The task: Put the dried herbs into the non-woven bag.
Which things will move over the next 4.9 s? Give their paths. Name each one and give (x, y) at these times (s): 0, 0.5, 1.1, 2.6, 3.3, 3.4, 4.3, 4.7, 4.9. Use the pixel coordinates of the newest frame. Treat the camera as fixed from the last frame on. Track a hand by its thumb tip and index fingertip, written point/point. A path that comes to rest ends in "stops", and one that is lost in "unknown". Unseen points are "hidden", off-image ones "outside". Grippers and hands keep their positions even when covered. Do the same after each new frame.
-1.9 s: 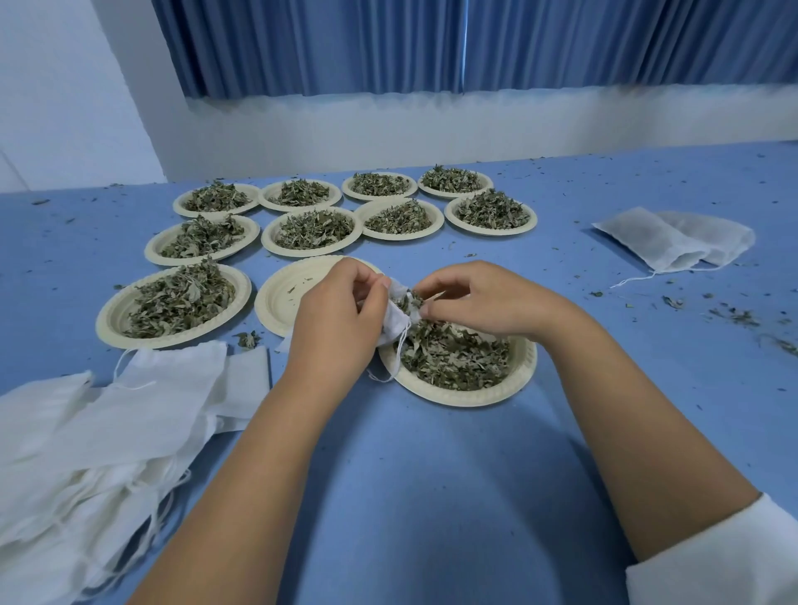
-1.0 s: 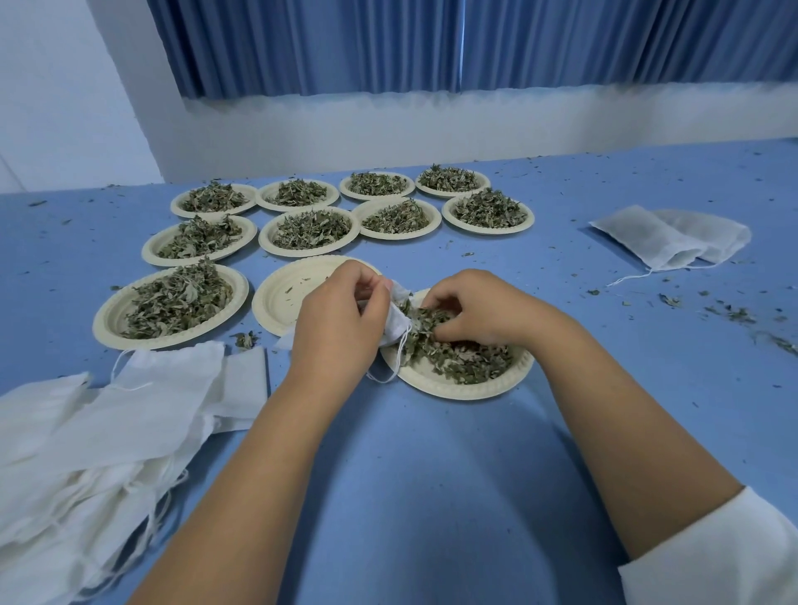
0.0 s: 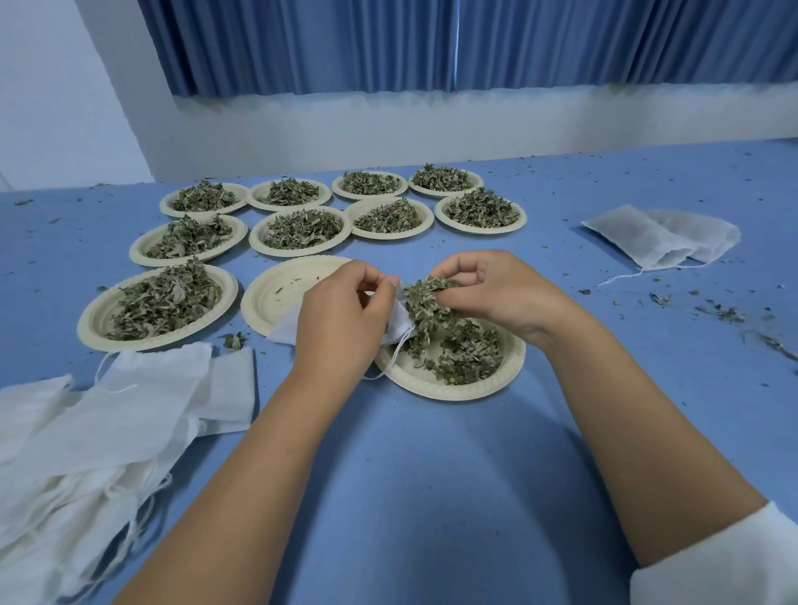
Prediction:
white non-woven drawstring bag: (397, 323) (398, 322) (299, 307) (307, 282) (305, 285) (306, 285) (390, 309) (299, 293) (296, 287)
clump of dried herbs: (425, 307) (419, 309) (416, 314) (408, 309) (405, 315) (405, 325) (410, 300) (401, 290) (401, 292)
left hand: (390, 274)/(390, 289) (392, 274)/(391, 289) (400, 278)/(395, 290) (380, 267)/(379, 279) (381, 269)/(379, 279) (380, 269)/(379, 279) (376, 267)/(375, 280) (383, 273)/(382, 284) (385, 272)/(385, 284)
right hand: (430, 304)/(428, 288) (427, 313)/(420, 298) (422, 289)/(401, 287) (417, 294)/(406, 272) (406, 285)/(422, 294) (384, 293)/(415, 301) (426, 291)/(434, 281) (399, 282)/(394, 282) (407, 289)/(392, 273)

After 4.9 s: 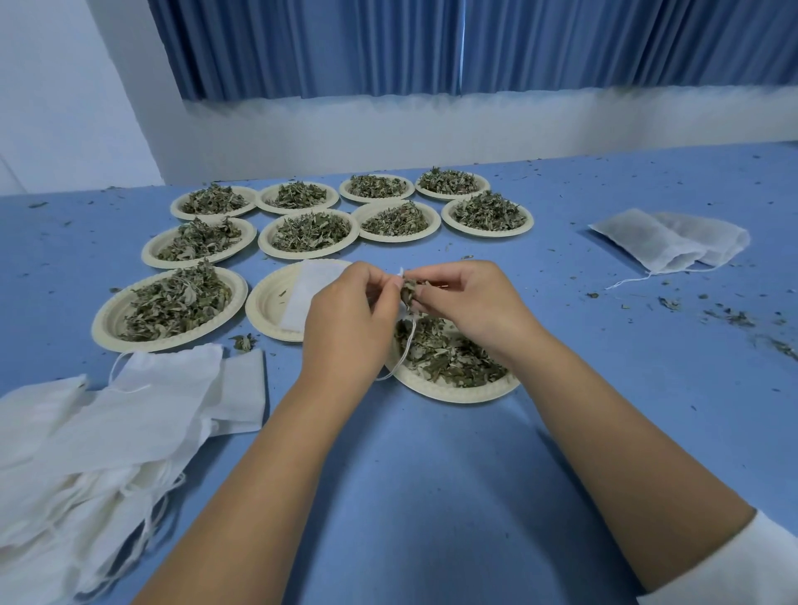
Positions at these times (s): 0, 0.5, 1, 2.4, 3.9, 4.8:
white non-woven drawstring bag: (307, 289) (311, 290) (299, 308) (305, 310) (335, 324) (327, 323)
left hand: (394, 275)/(394, 287) (398, 269)/(396, 279) (386, 267)/(386, 277) (378, 263)/(377, 275) (429, 276)/(420, 289) (423, 272)/(414, 286)
right hand: (416, 291)/(401, 276) (406, 284)/(420, 278) (398, 281)/(395, 269) (393, 300)/(396, 291) (416, 298)/(416, 309) (400, 299)/(400, 313)

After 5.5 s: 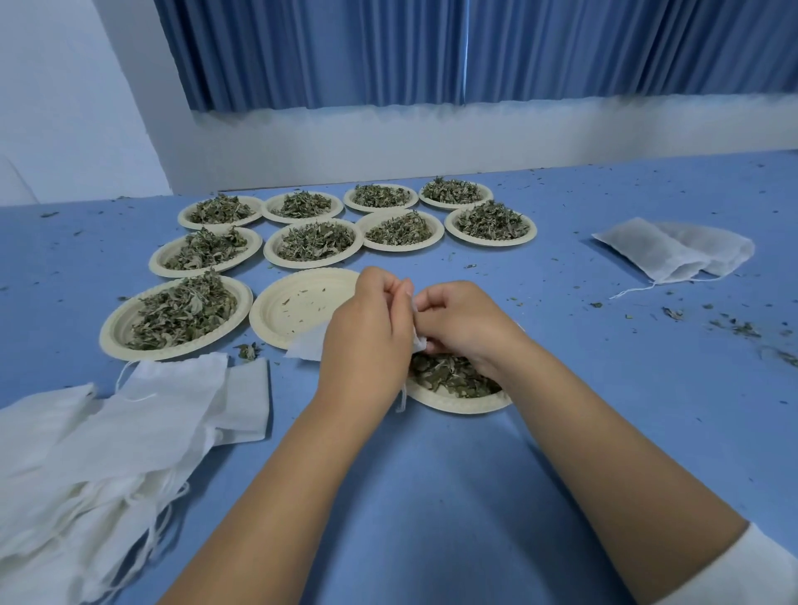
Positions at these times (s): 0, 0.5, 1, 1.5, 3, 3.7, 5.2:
white non-woven drawstring bag: (309, 342) (406, 325) (396, 320) (396, 320) (406, 324) (311, 344) (326, 339)
clump of dried herbs: hidden (452, 365) (443, 349) (441, 348) (417, 282) (430, 321) hidden
left hand: (406, 281)/(399, 296) (387, 283)/(386, 298) (371, 277)/(372, 293) (376, 278)/(376, 294) (388, 270)/(393, 285) (410, 288)/(408, 300) (421, 288)/(422, 296)
right hand: (404, 323)/(403, 326) (423, 339)/(441, 327) (432, 374)/(427, 326) (426, 367)/(424, 342) (411, 286)/(416, 273) (414, 331)/(405, 330) (411, 312)/(409, 313)

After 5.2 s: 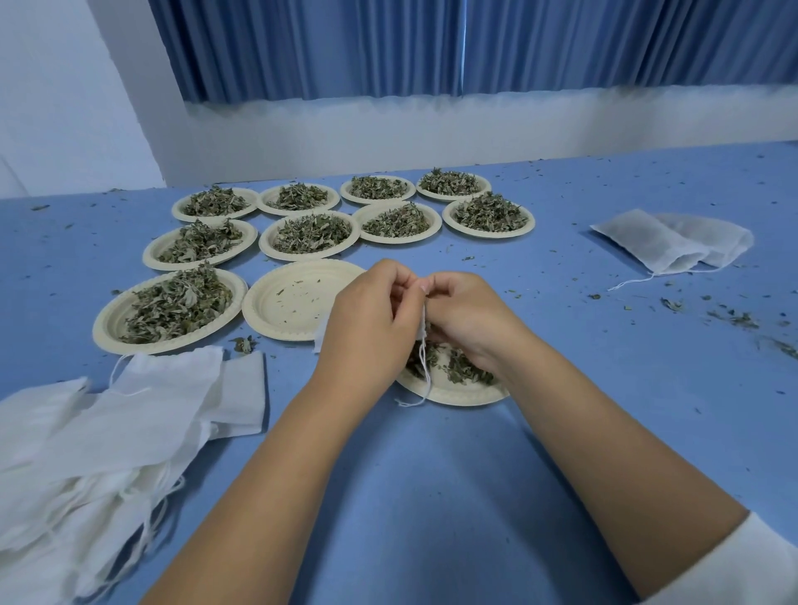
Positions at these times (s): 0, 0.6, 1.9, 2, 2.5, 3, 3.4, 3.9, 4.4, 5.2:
white non-woven drawstring bag: (322, 332) (408, 305) (404, 308) (406, 308) (408, 302) (404, 300) (411, 313) (417, 314) (399, 308) (394, 303)
clump of dried herbs: hidden (432, 296) (412, 293) hidden hidden hidden hidden hidden hidden hidden
left hand: (417, 280)/(419, 288) (389, 268)/(392, 280) (391, 263)/(395, 275) (388, 264)/(393, 275) (394, 270)/(400, 282) (385, 266)/(391, 279) (402, 274)/(406, 284) (408, 269)/(408, 282) (380, 259)/(388, 271) (374, 257)/(379, 269)
right hand: (408, 304)/(406, 305) (420, 287)/(420, 283) (413, 291)/(410, 290) (410, 296)/(404, 291) (431, 317)/(401, 292) (441, 277)/(434, 268) (410, 299)/(406, 298) (402, 300)/(422, 323) (405, 284)/(420, 288) (436, 282)/(417, 292)

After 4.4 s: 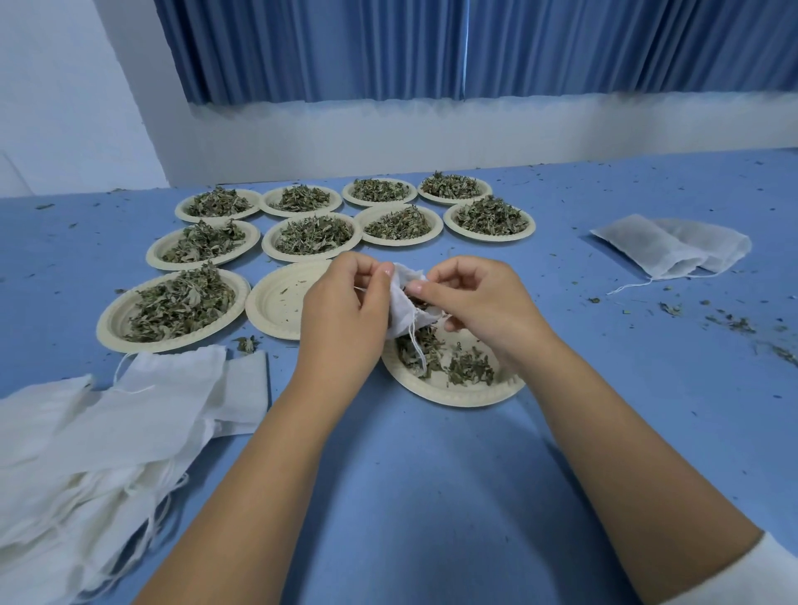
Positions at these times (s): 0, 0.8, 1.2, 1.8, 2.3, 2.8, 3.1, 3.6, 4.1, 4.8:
white non-woven drawstring bag: (401, 309) (397, 304) (400, 303) (391, 309) (392, 309) (393, 312) (394, 312) (397, 311) (405, 316) (326, 324)
small clump of dried herbs: (419, 351) (419, 351) (419, 351) (418, 340) (423, 341) (441, 301) (467, 271) (436, 286) (428, 307) hidden
left hand: (383, 261)/(390, 273) (377, 259)/(382, 271) (383, 264)/(390, 277) (368, 268)/(370, 282) (369, 270)/(372, 285) (373, 273)/(375, 289) (375, 273)/(376, 291) (382, 272)/(383, 290) (396, 275)/(396, 287) (431, 306)/(428, 318)
right hand: (407, 286)/(422, 290) (437, 285)/(419, 294) (416, 299)/(397, 315) (408, 365)/(393, 325) (407, 356)/(412, 348) (425, 296)/(429, 269) (454, 259)/(462, 245) (422, 277)/(430, 261) (412, 299)/(412, 298) (425, 313)/(429, 306)

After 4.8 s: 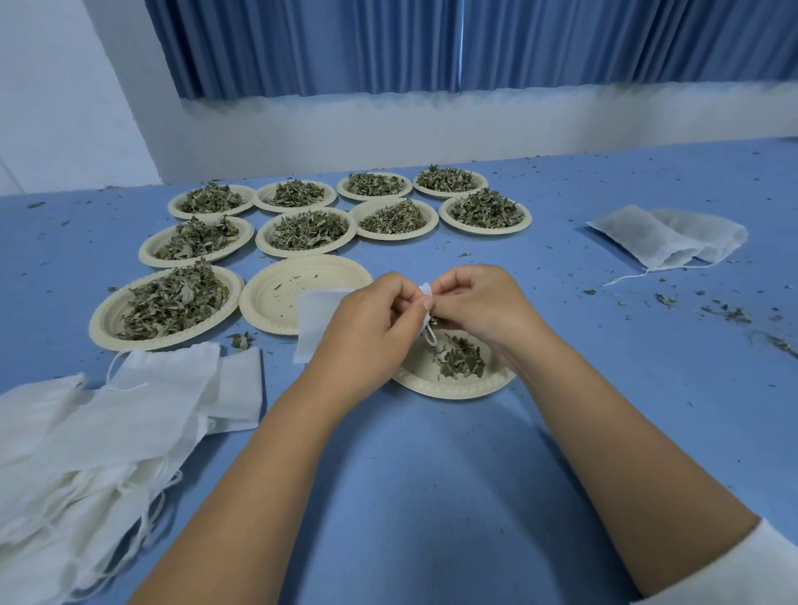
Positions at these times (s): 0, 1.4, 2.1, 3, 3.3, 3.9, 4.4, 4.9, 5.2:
white non-woven drawstring bag: (319, 319) (312, 324) (407, 313) (408, 313) (396, 299) (393, 299) (391, 296) (366, 281) (373, 284)
left hand: (425, 299)/(422, 311) (408, 276)/(409, 290) (405, 273)/(408, 286) (395, 270)/(395, 283) (371, 262)/(374, 271) (367, 262)/(372, 271) (365, 264)/(370, 274) (328, 247)/(334, 259) (341, 246)/(345, 259)
right hand: (420, 307)/(424, 300) (408, 292)/(415, 283) (401, 293)/(400, 303) (401, 284)/(400, 293) (420, 271)/(429, 299) (425, 276)/(430, 286) (446, 267)/(451, 268) (451, 284)/(444, 281) (451, 303)/(445, 307)

